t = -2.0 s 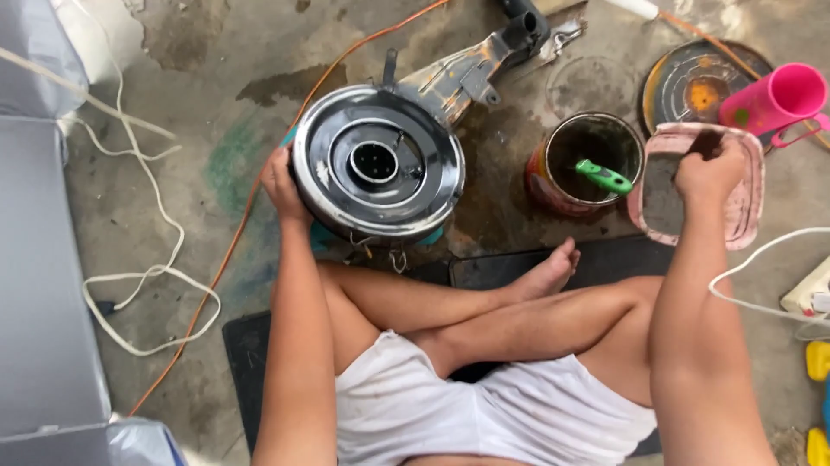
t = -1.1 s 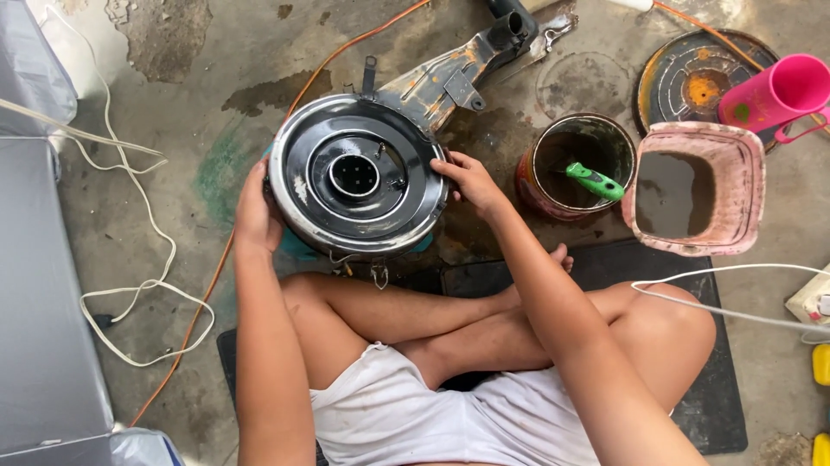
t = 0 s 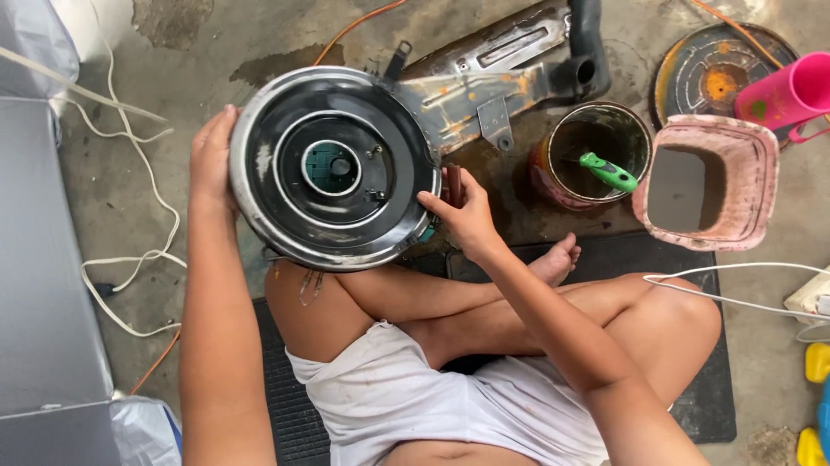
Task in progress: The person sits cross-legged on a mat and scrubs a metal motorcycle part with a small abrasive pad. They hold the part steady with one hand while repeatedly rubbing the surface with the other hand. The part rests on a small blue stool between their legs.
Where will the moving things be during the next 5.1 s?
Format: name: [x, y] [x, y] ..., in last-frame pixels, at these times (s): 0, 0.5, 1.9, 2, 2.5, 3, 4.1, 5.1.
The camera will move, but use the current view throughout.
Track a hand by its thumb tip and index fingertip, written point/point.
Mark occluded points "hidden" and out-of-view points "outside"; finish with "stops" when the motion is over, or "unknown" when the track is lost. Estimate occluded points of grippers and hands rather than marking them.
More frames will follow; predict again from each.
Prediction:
black metal air cleaner housing with rusty snorkel: [381, 154] [306, 175] [349, 162] [359, 159] [387, 160] stops
small dark abrasive pad: [454, 185] [380, 193] [483, 178] [495, 175] [525, 183] hidden hidden [463, 124]
small turquoise plastic stool: [425, 229] [425, 229] [426, 207] [439, 206] [463, 209] [471, 207] stops
left hand: [235, 104]/[250, 111] [175, 150]/[190, 157] [228, 122]/[238, 129] [243, 118]/[252, 125] [272, 106]/[280, 111] [287, 121]/[273, 93] [440, 208]/[420, 174] [434, 212]/[427, 183]
right hand: [423, 196]/[437, 180] [350, 209]/[366, 184] [449, 171]/[465, 179] [463, 173]/[479, 179] [498, 186]/[518, 195] [648, 110]/[655, 94] [691, 196]/[714, 192] [477, 126]/[464, 112]

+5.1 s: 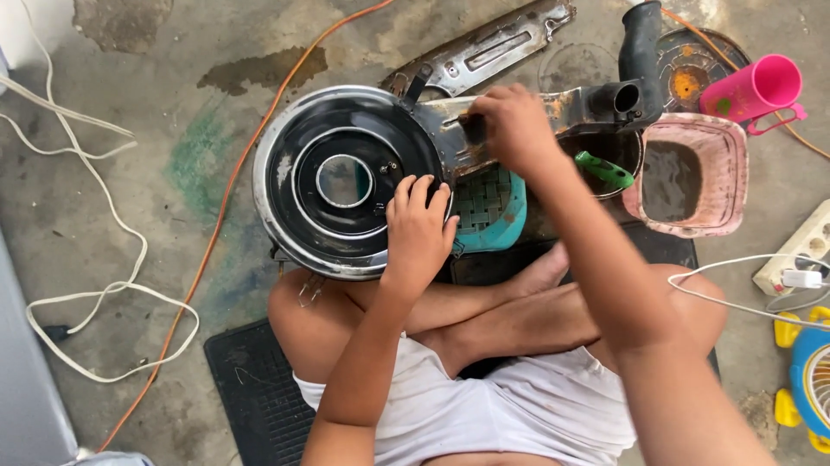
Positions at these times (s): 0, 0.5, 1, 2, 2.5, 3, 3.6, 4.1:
small dark abrasive pad: [473, 127] [514, 110] [494, 115] [456, 133] [456, 128] [474, 122] [502, 113] [495, 118]
right hand: [488, 128]/[473, 115] [535, 117]/[511, 101] [506, 120]/[491, 112] [466, 131]/[462, 126] [466, 125]/[457, 121] [481, 117]/[473, 115] [508, 101]/[498, 102] [510, 112]/[488, 106]

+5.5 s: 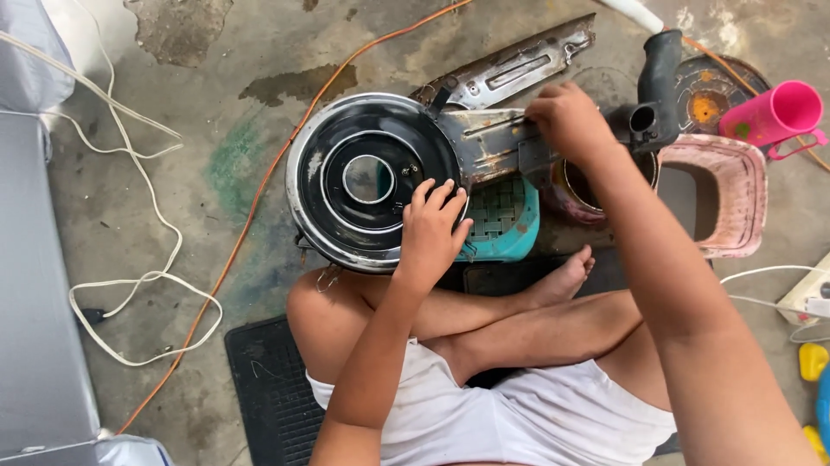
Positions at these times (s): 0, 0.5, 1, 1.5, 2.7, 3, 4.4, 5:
small dark abrasive pad: [533, 124] [514, 125] [495, 131] [476, 143] [468, 142] [504, 129] [510, 123] [514, 126]
right hand: [533, 111]/[526, 114] [516, 114]/[507, 113] [495, 126]/[486, 127] [474, 137]/[471, 131] [473, 137]/[466, 139] [507, 122]/[502, 124] [506, 117]/[499, 117] [511, 125]/[507, 124]

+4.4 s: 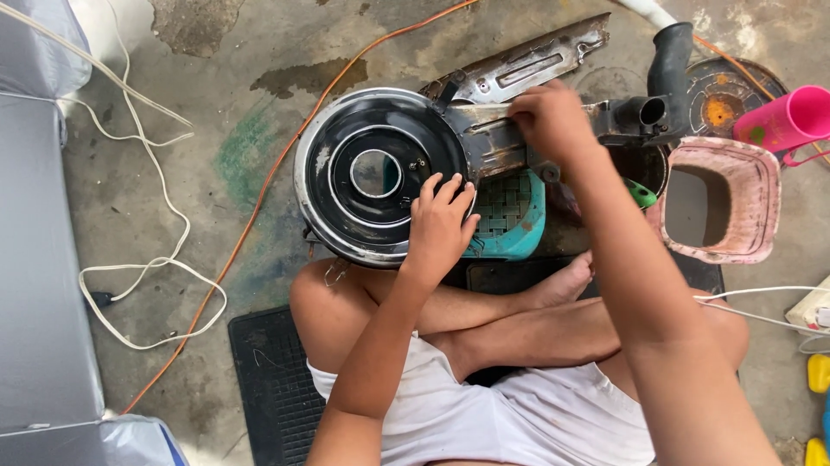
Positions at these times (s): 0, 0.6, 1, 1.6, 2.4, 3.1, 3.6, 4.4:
small dark abrasive pad: [519, 120] [523, 124] [520, 137] [524, 147] [545, 141] [519, 145] [525, 145] [478, 145]
left hand: [473, 216]/[472, 188] [472, 222]/[471, 190] [459, 230]/[459, 201] [496, 176]/[472, 127] [496, 175]/[468, 125] [492, 182]/[466, 109] [491, 178]/[459, 110] [491, 176]/[456, 110]
right hand: [515, 114]/[508, 114] [520, 123]/[516, 121] [522, 135]/[517, 133] [527, 144]/[525, 143] [544, 132]/[535, 134] [514, 142]/[511, 141] [522, 142]/[522, 142] [477, 144]/[471, 145]

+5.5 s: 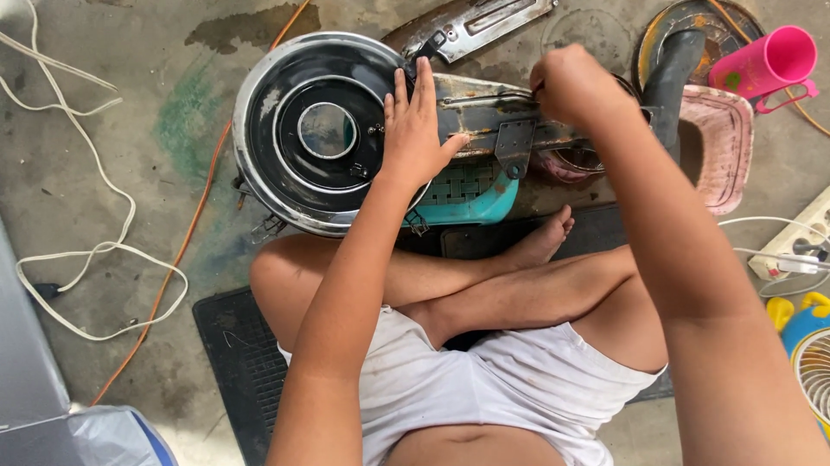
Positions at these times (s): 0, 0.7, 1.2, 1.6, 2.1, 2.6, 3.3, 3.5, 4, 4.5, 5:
small dark abrasive pad: [537, 91] hidden hidden hidden hidden hidden hidden hidden [558, 101] [578, 95] [546, 95]
right hand: [552, 90]/[534, 97] [568, 112]/[572, 104] [578, 99]/[577, 105] [555, 114]/[565, 104] [574, 116]/[562, 113] [571, 112]/[567, 98] [567, 115]/[568, 108] [571, 130]/[585, 119] [573, 102]/[559, 105] [577, 104]/[570, 103] [553, 96]/[545, 105]

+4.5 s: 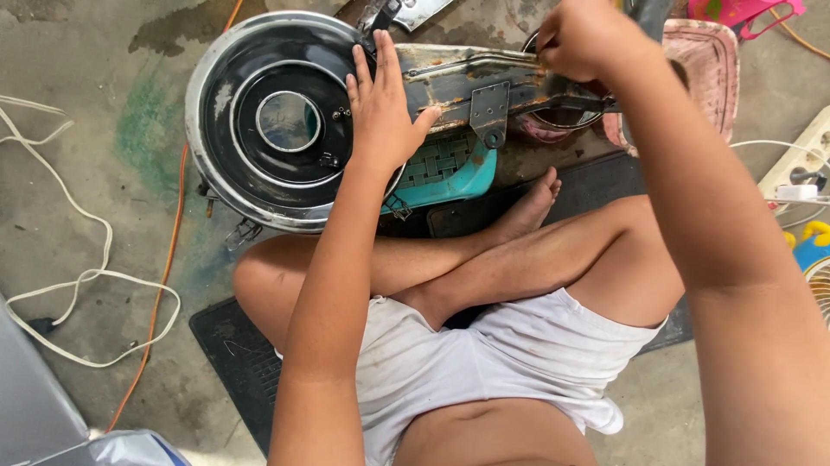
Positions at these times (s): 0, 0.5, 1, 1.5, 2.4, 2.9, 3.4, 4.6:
small dark abrasive pad: [546, 48] [512, 52] [533, 52] [521, 43] [509, 51] [425, 67] [491, 47] [531, 50]
right hand: [545, 58]/[538, 58] [520, 53]/[513, 64] [539, 55]/[531, 59] [519, 58]/[511, 54] [506, 53]/[498, 53] [422, 69]/[426, 75] [488, 49]/[499, 62] [544, 50]/[548, 64]

